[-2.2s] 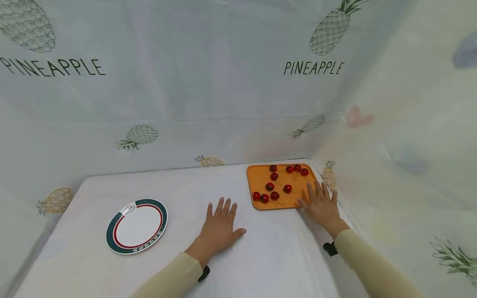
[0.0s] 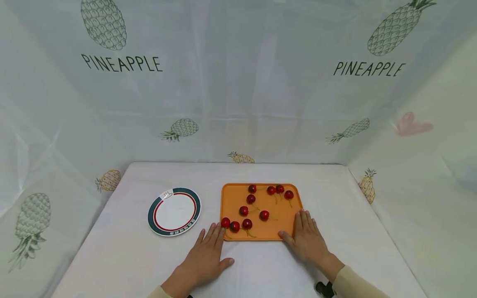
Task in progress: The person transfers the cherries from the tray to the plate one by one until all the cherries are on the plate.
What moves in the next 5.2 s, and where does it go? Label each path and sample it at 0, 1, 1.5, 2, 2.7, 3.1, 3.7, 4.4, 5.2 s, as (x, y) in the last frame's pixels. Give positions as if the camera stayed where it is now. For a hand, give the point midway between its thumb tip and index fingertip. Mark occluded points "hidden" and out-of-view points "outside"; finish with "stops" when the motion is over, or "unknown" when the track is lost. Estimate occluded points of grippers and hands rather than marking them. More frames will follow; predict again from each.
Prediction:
left hand: (230, 250) (222, 252) (178, 213) (147, 200) (157, 210) stops

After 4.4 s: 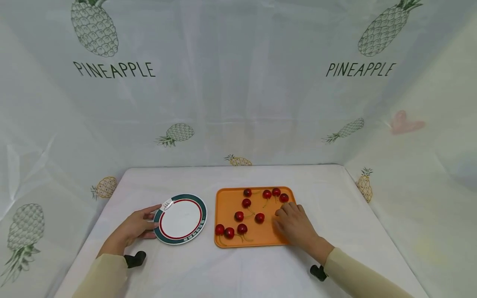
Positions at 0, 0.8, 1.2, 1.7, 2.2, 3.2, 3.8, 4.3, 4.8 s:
red cherry: (259, 218) (259, 219) (256, 206) (217, 201) (178, 213) (167, 222) stops
right hand: (279, 222) (273, 224) (270, 211) (230, 204) (191, 213) (178, 222) (176, 220) (193, 212) (218, 207)

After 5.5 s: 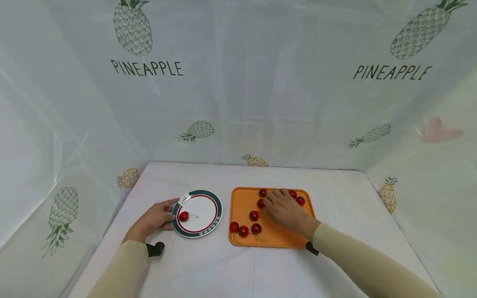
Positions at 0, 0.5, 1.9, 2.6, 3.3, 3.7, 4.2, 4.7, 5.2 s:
red cherry: (253, 215) (253, 215) (242, 200) (210, 197) (186, 202) (183, 203) (183, 205) stops
right hand: (270, 210) (270, 215) (261, 207) (225, 202) (197, 205) (195, 206) (194, 209) (193, 209) (202, 203)

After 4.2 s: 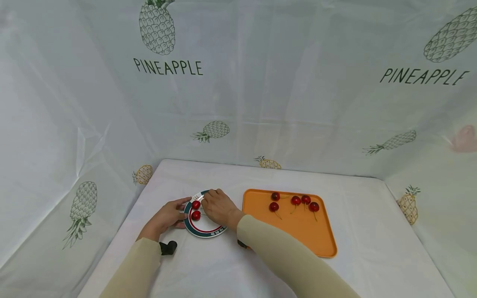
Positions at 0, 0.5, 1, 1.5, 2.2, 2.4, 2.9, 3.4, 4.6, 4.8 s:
red cherry: (274, 207) (274, 207) (274, 207) (274, 207) (274, 207) (274, 207) (274, 207) (274, 207) (270, 204) (265, 203)
right hand: (206, 209) (206, 209) (216, 203) (232, 203) (276, 208) (281, 212) (285, 220) (288, 220) (286, 213) (280, 211)

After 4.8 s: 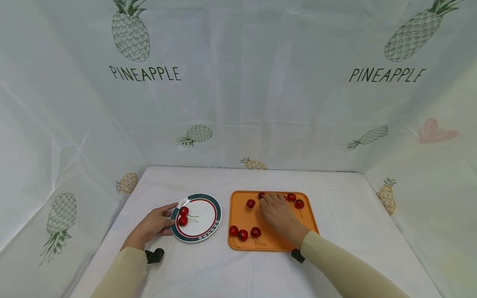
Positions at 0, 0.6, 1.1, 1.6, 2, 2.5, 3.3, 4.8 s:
red cherry: (250, 203) (228, 201) (208, 201) (193, 202) stops
right hand: (265, 210) (241, 207) (221, 206) (202, 205) (200, 207) (197, 210) (210, 206) (261, 242)

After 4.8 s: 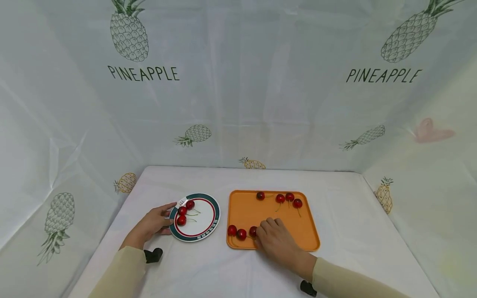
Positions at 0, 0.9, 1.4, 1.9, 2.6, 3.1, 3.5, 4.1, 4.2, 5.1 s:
red cherry: (253, 231) (254, 232) (256, 225) (251, 214) (229, 202) (208, 196) (200, 197) (198, 199) stops
right hand: (260, 241) (267, 242) (270, 234) (264, 224) (242, 211) (219, 202) (209, 202) (205, 203) stops

